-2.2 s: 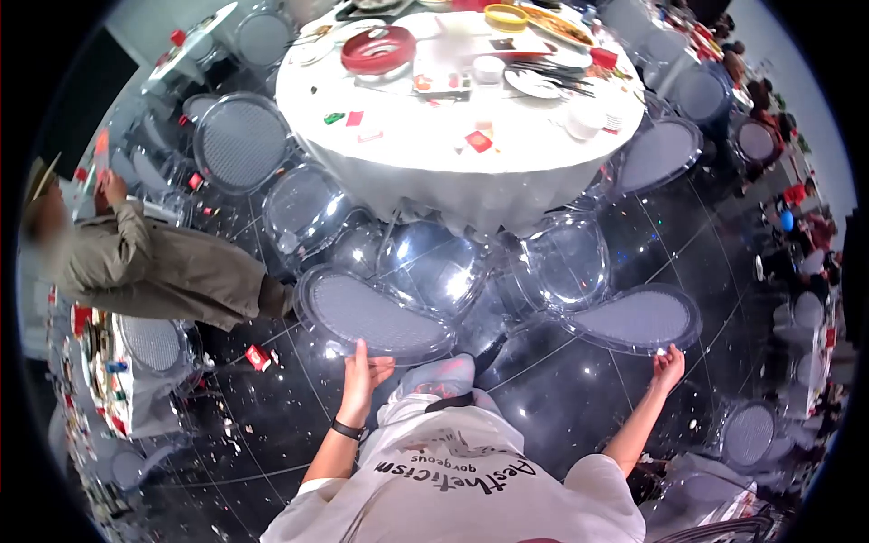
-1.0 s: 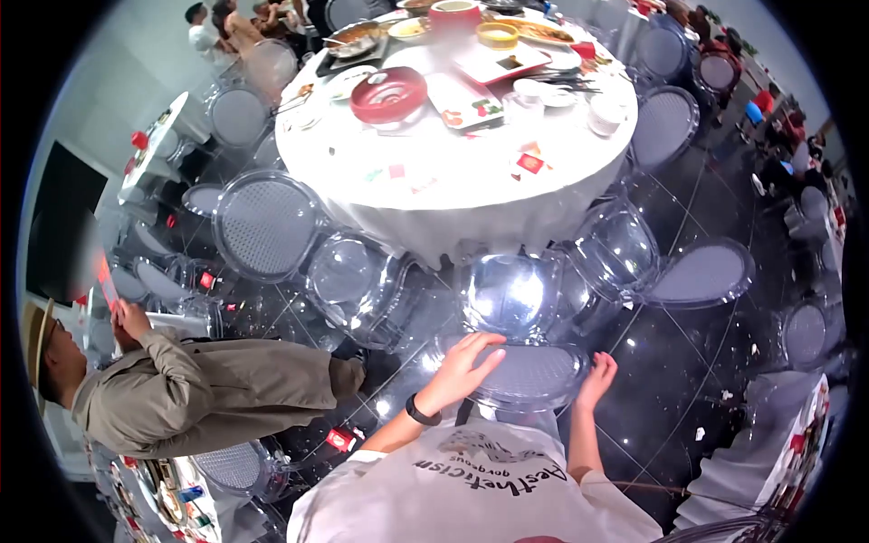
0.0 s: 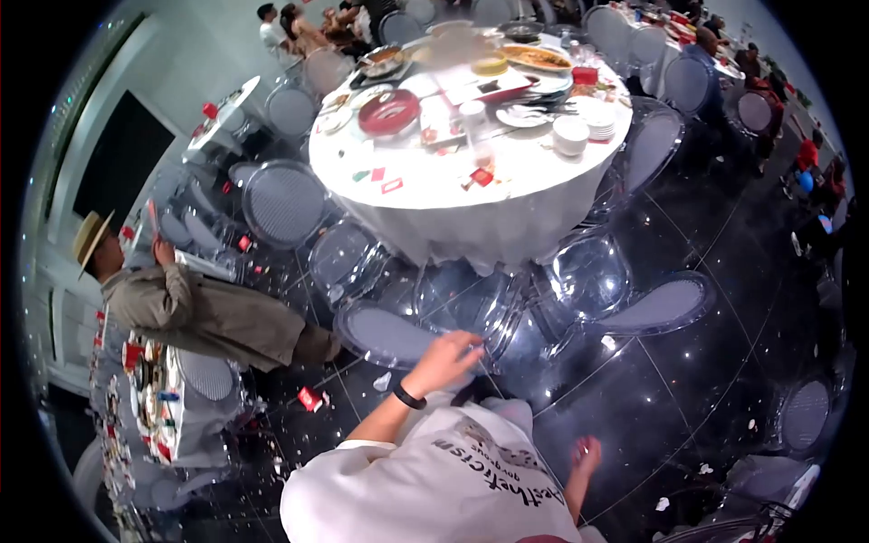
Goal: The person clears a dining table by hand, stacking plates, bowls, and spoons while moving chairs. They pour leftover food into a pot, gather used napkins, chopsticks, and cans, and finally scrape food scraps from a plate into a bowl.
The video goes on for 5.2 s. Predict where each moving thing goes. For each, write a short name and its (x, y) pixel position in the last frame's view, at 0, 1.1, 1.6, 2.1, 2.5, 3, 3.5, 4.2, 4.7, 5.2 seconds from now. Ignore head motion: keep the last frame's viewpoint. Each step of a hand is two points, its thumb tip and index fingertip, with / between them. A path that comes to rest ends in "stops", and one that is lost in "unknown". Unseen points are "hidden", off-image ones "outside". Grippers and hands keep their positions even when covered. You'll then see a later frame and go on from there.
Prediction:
small white bowl with food residue: hidden (331, 122) (331, 122) (331, 122) (329, 120) (327, 136) (332, 142) stops
white plate with floral print: hidden (337, 120) (337, 120) (337, 120) (335, 119) (335, 136) (336, 147) stops
white ceramic spoon: hidden hidden hidden (330, 126) (329, 125) (325, 141) stops
black chopsticks: hidden hidden (335, 121) (335, 121) (334, 115) (330, 125) (328, 128) (322, 118) (328, 103) (326, 113)
left hand: (481, 353)/(478, 342) (289, 251)/(294, 250) (328, 177)/(330, 180) (330, 138)/(330, 139) (328, 128)/(329, 129) (324, 147)/(324, 147) (309, 144)/(308, 144) (317, 125)/(317, 122) (323, 112)/(325, 103) (322, 116)/(324, 113)
right hand: (593, 441)/(591, 437) (326, 274)/(338, 264) (370, 222)/(381, 218) (409, 181)/(416, 184) (415, 184)/(420, 187) (389, 171)/(395, 173) (366, 161)/(370, 162) (353, 159)/(357, 154) stops

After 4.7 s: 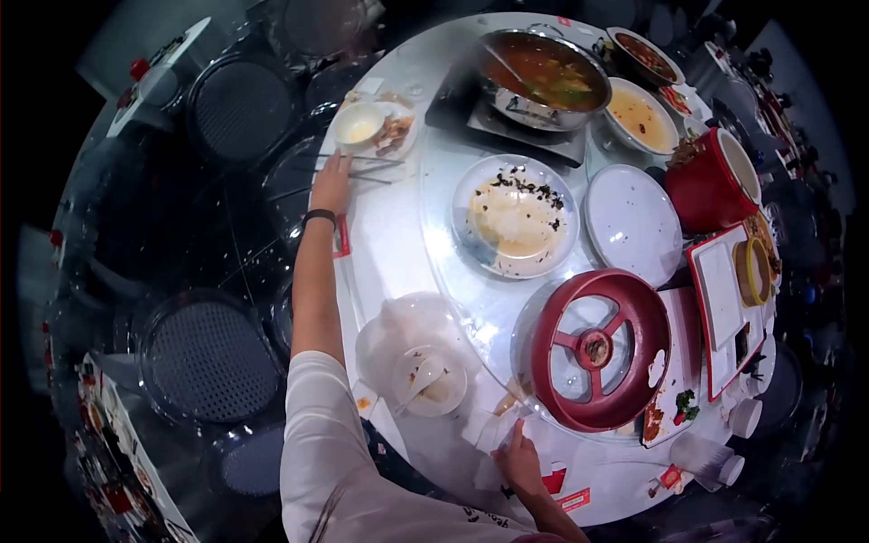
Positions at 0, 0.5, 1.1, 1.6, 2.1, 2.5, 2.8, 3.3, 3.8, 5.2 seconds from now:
black chopsticks: (360, 159) (354, 195) (513, 50) (474, 60) (515, 30) (489, 61) (518, 84) (718, 420) (791, 393) (765, 373)
metal ladle: (505, 67) (505, 67) (519, 42) hidden hidden hidden (553, 42) (769, 386) (779, 472) (754, 394)
left hand: (342, 180)/(349, 152) (340, 200)/(347, 188) (523, 48)/(538, 41) (482, 61)/(485, 56) (533, 36)/(541, 32) (515, 53)/(507, 56) (554, 70)/(531, 64) (761, 420)/(751, 430) (802, 421)/(795, 423) (778, 377)/(783, 380)
right hand: (495, 453)/(523, 421) (496, 453)/(521, 425) (497, 456)/(521, 428) (501, 456)/(524, 428) (499, 456)/(523, 427) (504, 459)/(530, 428) (504, 460)/(528, 431) (750, 453)/(742, 438) (782, 475)/(781, 469) (761, 407)/(762, 402)

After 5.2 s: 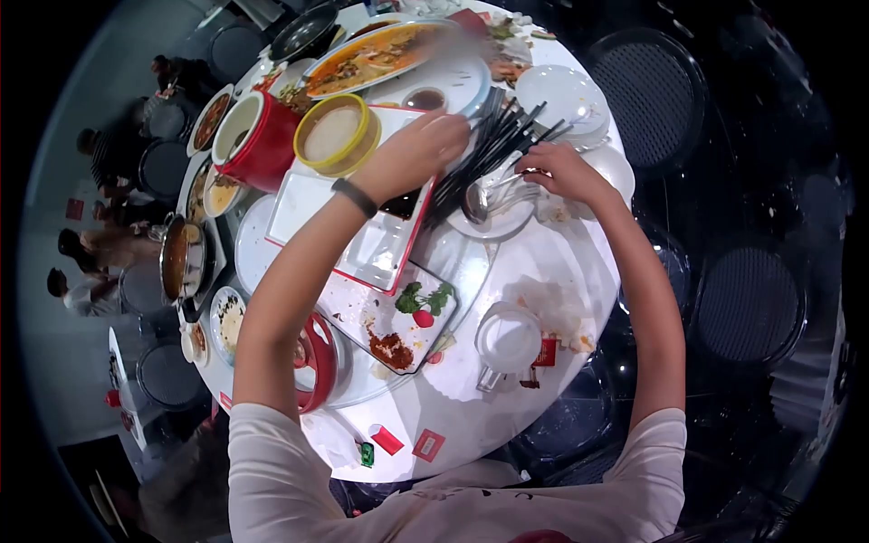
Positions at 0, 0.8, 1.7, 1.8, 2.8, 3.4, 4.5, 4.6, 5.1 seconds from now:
small white bowl with food residue: (269, 431) (269, 431) (268, 432) (270, 430) (317, 457) (289, 455) (397, 463) (404, 457) (401, 451)
white ceramic spoon: (274, 435) (274, 435) (271, 438) (273, 437) (322, 452) (306, 451) (401, 467) (408, 462) (403, 455)
black chopsticks: (475, 152) (511, 138) stops
crumpled white napkin: hidden hidden (284, 401) (284, 401) (284, 401) (284, 401) (274, 405) (289, 403) (322, 437)
left hand: (442, 154)/(465, 139) (230, 457)/(226, 451) (270, 446)/(266, 445) (271, 445)/(267, 445) (309, 469)/(301, 453) (288, 468)/(283, 458) (274, 425)/(259, 414) (280, 428)/(269, 419) (262, 438)/(251, 441)
right hand: (531, 181)/(526, 174) (507, 137)/(484, 115) (275, 446)/(284, 443) (270, 455)/(285, 457) (340, 474)/(337, 468) (325, 469)/(329, 472) (388, 468)/(392, 450) (396, 464)/(400, 446) (392, 457)/(397, 441)

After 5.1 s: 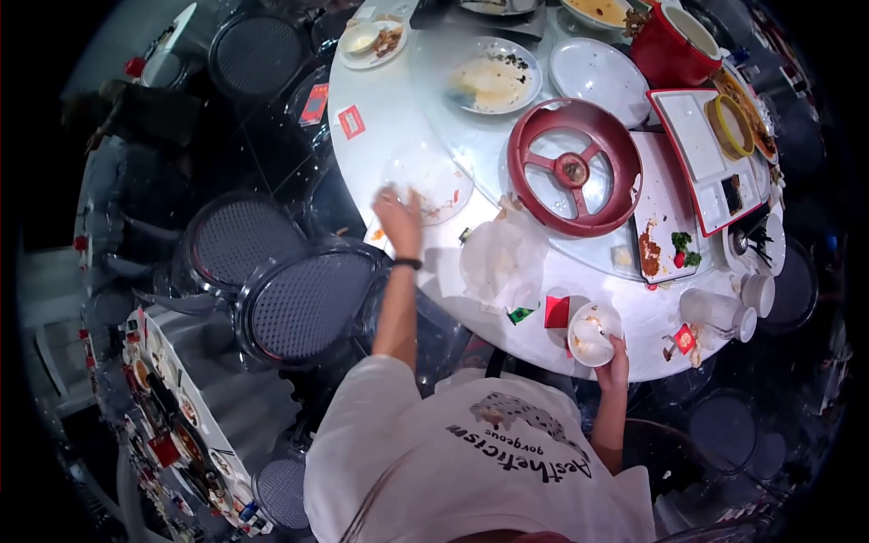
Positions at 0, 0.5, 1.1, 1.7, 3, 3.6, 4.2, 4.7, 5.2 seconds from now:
small white bowl with food residue: (595, 334) (603, 348) (610, 367) (675, 404) (659, 397) (662, 396) (675, 398) (738, 367) (765, 296)
white plate with floral print: (429, 186) (400, 185) (397, 184) (793, 242) (775, 234) (779, 246) stops
white ceramic spoon: (591, 338) (599, 352) (609, 368) (679, 406) (671, 397) (673, 397) (685, 399) (741, 370) (764, 303)
left hand: (419, 196)/(395, 187) (377, 196)/(371, 197) (388, 221)/(386, 212) (796, 249)/(794, 235) (774, 222)/(772, 218) (774, 238)/(775, 229) (760, 242)/(762, 238) (788, 279)/(789, 275) (749, 261)/(748, 259)
right hand: (613, 336)/(608, 323) (620, 353)/(618, 339) (628, 378)/(627, 363) (688, 418)/(686, 407) (677, 408)/(673, 402) (679, 407)/(676, 399) (691, 409)/(689, 401) (748, 381)/(747, 372) (780, 307)/(779, 304)

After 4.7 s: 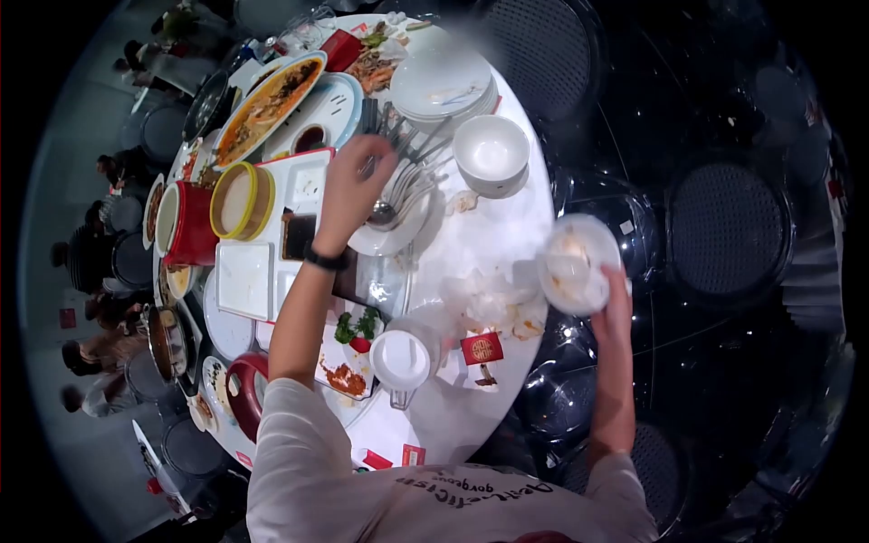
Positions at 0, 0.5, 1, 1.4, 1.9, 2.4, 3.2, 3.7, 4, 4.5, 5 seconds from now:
small white bowl with food residue: (580, 265) (502, 137) (484, 155) stops
white ceramic spoon: (576, 276) (509, 144) (408, 190) hidden hidden hidden hidden hidden hidden hidden hidden
white plate with floral print: (203, 413) (203, 413) (203, 413) (203, 413) (203, 413) (203, 413) (208, 417) (245, 449) (276, 461) stops
small white bowl with yellow residue: (198, 418) (198, 418) (198, 418) (198, 418) (198, 418) (198, 418) (200, 421) (230, 451) (268, 474) (267, 484) (318, 502)
left hand: (389, 158)/(386, 151) (246, 423)/(247, 421) (268, 490)/(268, 490) (284, 512)/(284, 511) (307, 521)/(307, 519) (270, 491)/(275, 489) (222, 426)/(223, 425) (262, 460)/(261, 457) (288, 489)/(294, 488) (274, 496)/(269, 486) (289, 505)/(289, 498)
right hand: (606, 267)/(599, 246) (521, 107)/(525, 99) (415, 152)/(423, 169) (386, 188)/(394, 210) (384, 156)/(394, 150) (323, 513)/(327, 512) (341, 497)/(346, 499) (324, 492)/(328, 493) (310, 509)/(311, 509) (324, 512)/(324, 510) (322, 517)/(320, 495)

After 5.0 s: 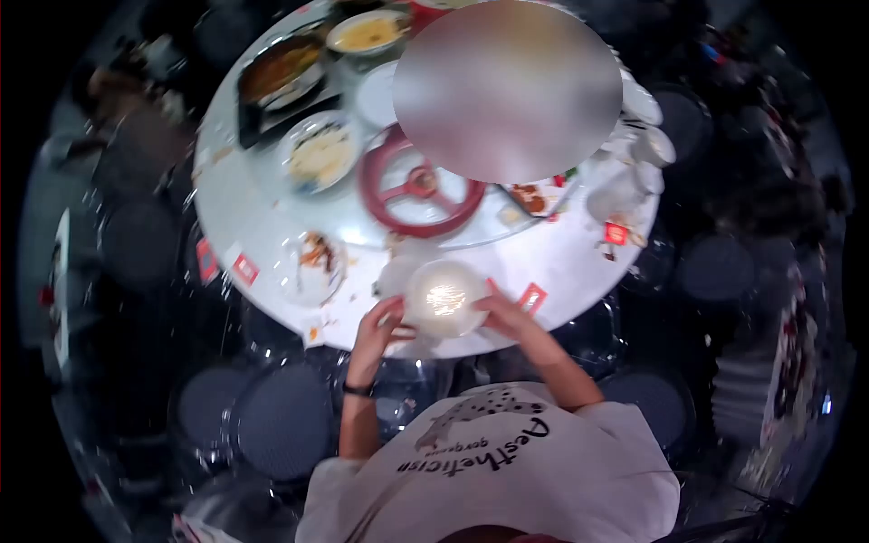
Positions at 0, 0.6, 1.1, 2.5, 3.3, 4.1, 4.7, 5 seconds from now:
white plate with floral print: (311, 267) (311, 267) (308, 293) (493, 237) (652, 118) (645, 96) (653, 94) (653, 94)
small white bowl with yellow residue: (445, 299) (592, 307) (595, 302) (667, 145) stops
white ceramic spoon: (295, 269) (259, 287) (268, 321) (457, 269) (674, 104) (603, 151) (659, 113) (613, 121)
left hand: (357, 306)/(354, 300) (275, 280)/(270, 286) (291, 320)/(291, 322) (454, 276)/(452, 273) (653, 121)/(647, 124) (573, 175)/(575, 173) (648, 137)/(639, 129) (540, 209)/(536, 203)
right hand: (473, 306)/(462, 286) (606, 323)/(599, 312) (606, 318)/(600, 306) (674, 153)/(671, 153) (685, 134)/(677, 130) (643, 102)/(639, 102) (656, 122)/(652, 126) (616, 122)/(615, 121)

